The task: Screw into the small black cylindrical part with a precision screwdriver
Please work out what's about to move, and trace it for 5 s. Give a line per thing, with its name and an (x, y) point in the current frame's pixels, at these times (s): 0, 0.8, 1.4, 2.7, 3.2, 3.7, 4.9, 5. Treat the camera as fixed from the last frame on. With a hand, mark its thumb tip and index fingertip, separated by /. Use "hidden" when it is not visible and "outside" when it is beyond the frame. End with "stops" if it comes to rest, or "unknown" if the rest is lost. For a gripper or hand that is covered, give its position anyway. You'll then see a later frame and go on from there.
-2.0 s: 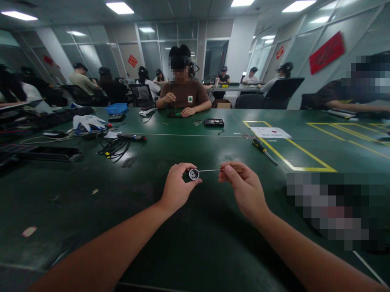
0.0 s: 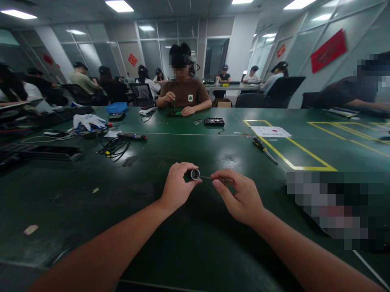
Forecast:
right hand: (217, 181)/(213, 179) (217, 181)/(212, 180) (215, 181)/(211, 179) (215, 180)/(210, 178) (216, 173)/(212, 174) (213, 178)/(209, 177) (210, 186)/(205, 183) (211, 184)/(207, 182)

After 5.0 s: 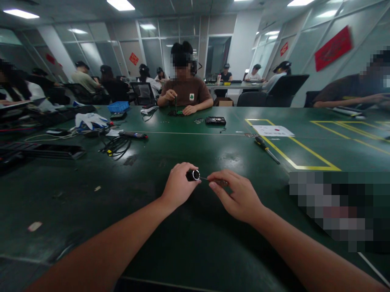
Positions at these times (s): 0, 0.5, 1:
precision screwdriver: (216, 182) (220, 175) (222, 173)
right hand: (212, 183)/(207, 181) (216, 177)/(213, 176) (218, 175)/(215, 173)

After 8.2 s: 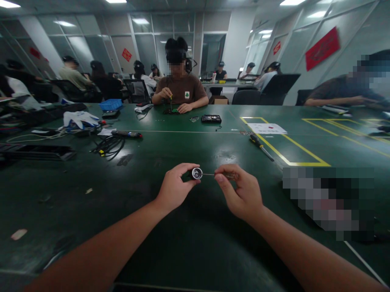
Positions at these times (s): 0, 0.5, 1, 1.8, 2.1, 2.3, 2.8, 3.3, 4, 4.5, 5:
precision screwdriver: (222, 174) (220, 168) (220, 167) (207, 190) (200, 195) (197, 198) (216, 181) (219, 170) (217, 169) stops
left hand: (198, 180)/(200, 167) (195, 178)/(199, 167) (193, 176)/(196, 165) (191, 174)/(195, 163) (191, 174)/(195, 163) (191, 174)/(195, 163) (191, 174)/(194, 164) (192, 175)/(192, 165) (191, 175)/(191, 166) (191, 174)/(191, 165) (194, 178)/(199, 167)
right hand: (218, 175)/(216, 175) (224, 159)/(221, 164) (224, 162)/(220, 164) (205, 197)/(194, 193) (199, 218)/(188, 199) (194, 222)/(184, 202) (213, 183)/(207, 179) (220, 168)/(217, 171) (220, 162)/(218, 167) stops

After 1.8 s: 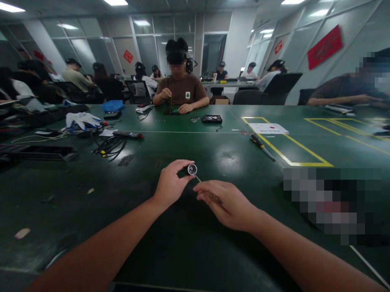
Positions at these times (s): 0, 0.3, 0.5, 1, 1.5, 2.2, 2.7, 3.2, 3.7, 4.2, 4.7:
precision screwdriver: (207, 190) (199, 195) (197, 199) (216, 181) (219, 171) (217, 169) (218, 168) (218, 168) (219, 167) (218, 173) (216, 177)
right hand: (204, 197)/(194, 193) (198, 218)/(188, 199) (194, 222)/(183, 203) (213, 183)/(206, 179) (219, 168)/(217, 171) (220, 162)/(218, 167) (220, 165)/(218, 167) (219, 164)/(217, 165) (222, 162)/(219, 165) (213, 174)/(212, 172) (209, 180)/(205, 178)

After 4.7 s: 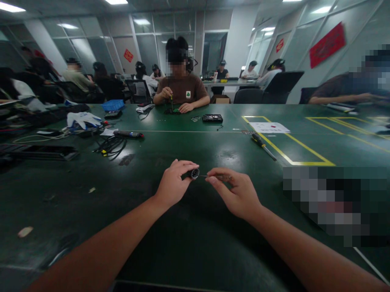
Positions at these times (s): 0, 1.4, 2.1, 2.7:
right hand: (209, 178)/(206, 177) (211, 170)/(207, 170) stops

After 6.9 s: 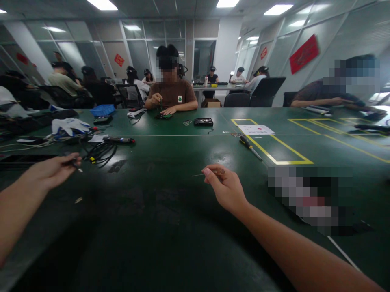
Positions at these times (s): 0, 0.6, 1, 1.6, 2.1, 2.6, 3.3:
precision screwdriver: (209, 173) (217, 173) (208, 177) (207, 177) (207, 176) stops
black cylindrical part with silver rim: (73, 163) (189, 175) (184, 175) stops
left hand: (76, 152)/(78, 150) (190, 179)/(192, 168) (186, 182)/(187, 169) stops
right hand: (205, 170)/(202, 174) (218, 170)/(213, 168) (204, 177)/(204, 178) (203, 177)/(202, 179) (203, 173)/(203, 177) (206, 170)/(206, 173) (205, 169)/(205, 173)

